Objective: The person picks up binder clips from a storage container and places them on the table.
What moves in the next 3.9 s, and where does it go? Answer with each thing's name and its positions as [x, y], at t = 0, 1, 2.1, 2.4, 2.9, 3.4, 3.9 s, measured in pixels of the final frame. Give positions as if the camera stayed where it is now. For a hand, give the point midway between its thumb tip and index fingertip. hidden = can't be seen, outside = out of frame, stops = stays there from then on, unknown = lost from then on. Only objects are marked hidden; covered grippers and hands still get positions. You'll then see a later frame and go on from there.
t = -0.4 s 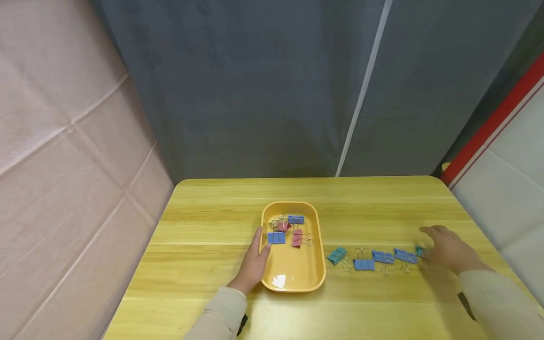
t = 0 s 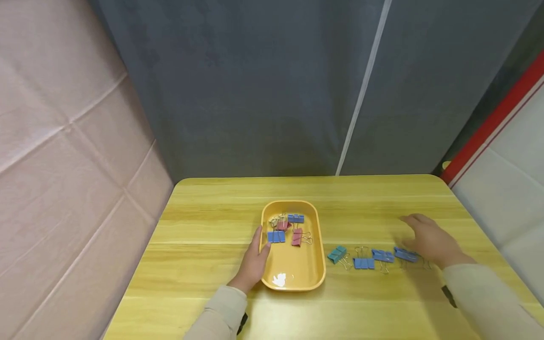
right hand: [403, 234] [359, 226] [311, 234] [304, 236] [298, 241] stops

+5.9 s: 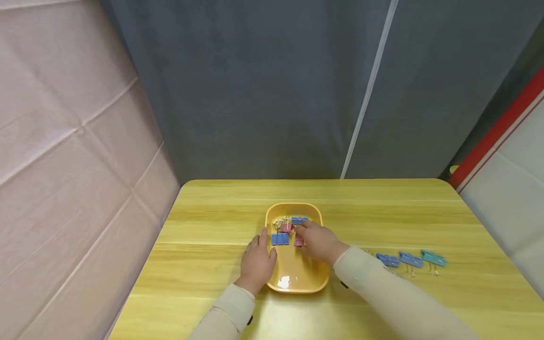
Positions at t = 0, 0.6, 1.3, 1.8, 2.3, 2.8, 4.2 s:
pink binder clip: [299, 240] [307, 234] [323, 229] [338, 229] [356, 230] [380, 230] [440, 236]
right hand: [299, 243] [307, 236] [323, 232] [339, 232] [358, 232] [383, 233] [444, 239]

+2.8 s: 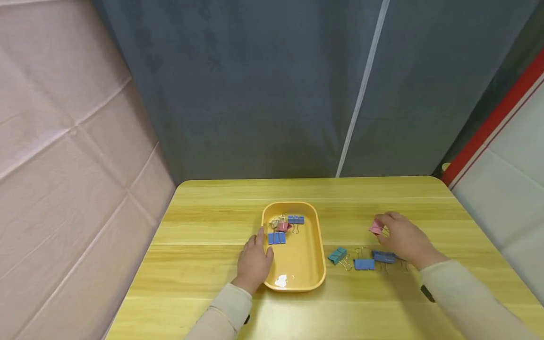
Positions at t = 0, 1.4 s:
pink binder clip: [376, 228] [433, 233]
right hand: [378, 230] [437, 235]

